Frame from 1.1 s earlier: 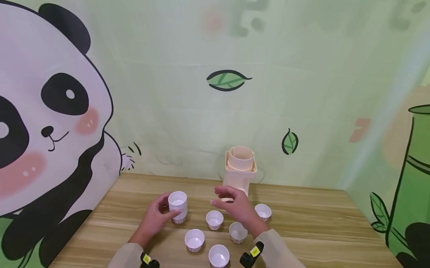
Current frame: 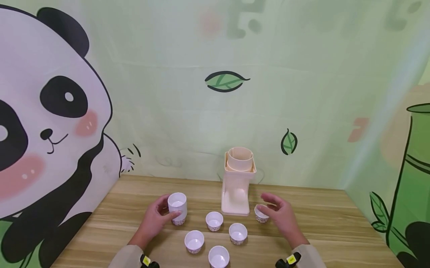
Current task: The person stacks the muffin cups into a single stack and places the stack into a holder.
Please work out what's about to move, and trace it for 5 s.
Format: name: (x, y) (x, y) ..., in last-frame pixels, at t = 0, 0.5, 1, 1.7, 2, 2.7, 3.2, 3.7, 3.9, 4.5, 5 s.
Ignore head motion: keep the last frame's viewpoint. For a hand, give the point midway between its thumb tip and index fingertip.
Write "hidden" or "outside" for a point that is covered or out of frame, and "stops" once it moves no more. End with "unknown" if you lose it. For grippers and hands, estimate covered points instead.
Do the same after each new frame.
white muffin cup: (261, 214) (261, 214) (262, 213) (263, 213) (263, 212) (260, 208) (253, 205) (242, 205) (237, 205) (217, 202) (199, 196)
right hand: (253, 195) (257, 201) (255, 203) (254, 206) (254, 205) (252, 199) (245, 198) (235, 198) (231, 197) (212, 194) (197, 189)

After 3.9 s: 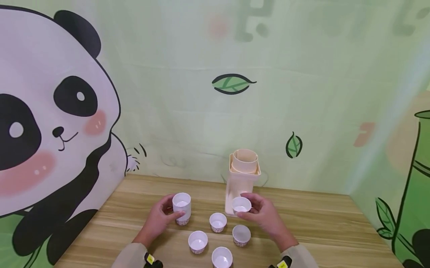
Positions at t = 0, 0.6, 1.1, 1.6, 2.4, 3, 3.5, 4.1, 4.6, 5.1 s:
white muffin cup: (241, 206) (221, 203) (204, 196) (191, 196) (182, 193) (181, 198) stops
right hand: (235, 199) (217, 195) (201, 190) (189, 189) (181, 186) (180, 192) (180, 194) stops

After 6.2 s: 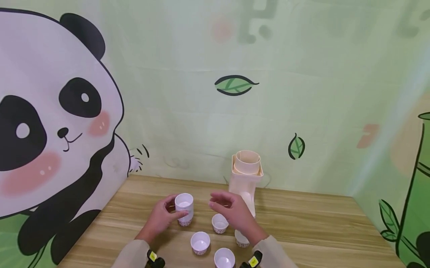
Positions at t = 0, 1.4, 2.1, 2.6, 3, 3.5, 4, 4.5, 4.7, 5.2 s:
white muffin cup: (242, 239) (242, 239) (244, 236) (244, 236) (242, 230) (237, 224) (226, 215) (208, 203) (202, 200) (193, 195)
right hand: (208, 194) (240, 225) (237, 226) (236, 226) (235, 221) (230, 214) (220, 206) (205, 196) (199, 193) (191, 188)

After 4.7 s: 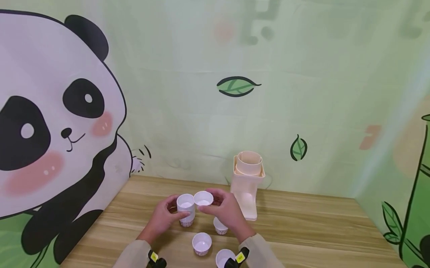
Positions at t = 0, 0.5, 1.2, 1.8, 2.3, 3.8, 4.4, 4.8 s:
white muffin cup: (204, 200) (195, 196) (188, 193) (185, 196) (186, 200) stops
right hand: (201, 193) (192, 189) (187, 187) (184, 189) (184, 193) (203, 191) (219, 206) (223, 222)

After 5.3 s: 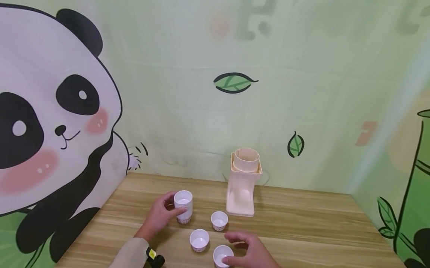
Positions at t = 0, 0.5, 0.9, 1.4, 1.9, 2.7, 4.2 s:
white muffin cup: (223, 256) (223, 256) (223, 257) (223, 257) (220, 246) (204, 211) (183, 194)
right hand: (221, 238) (220, 245) (219, 245) (218, 246) (214, 235) (200, 203) (181, 187)

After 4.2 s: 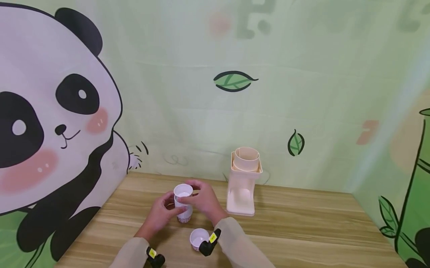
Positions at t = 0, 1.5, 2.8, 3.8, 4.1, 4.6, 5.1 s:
white muffin cup: (220, 220) (220, 220) (220, 220) (219, 220) (219, 220) (218, 219) (214, 213)
right hand: (181, 187) (182, 191) (210, 204) (215, 210) (215, 211) (213, 211) (210, 205)

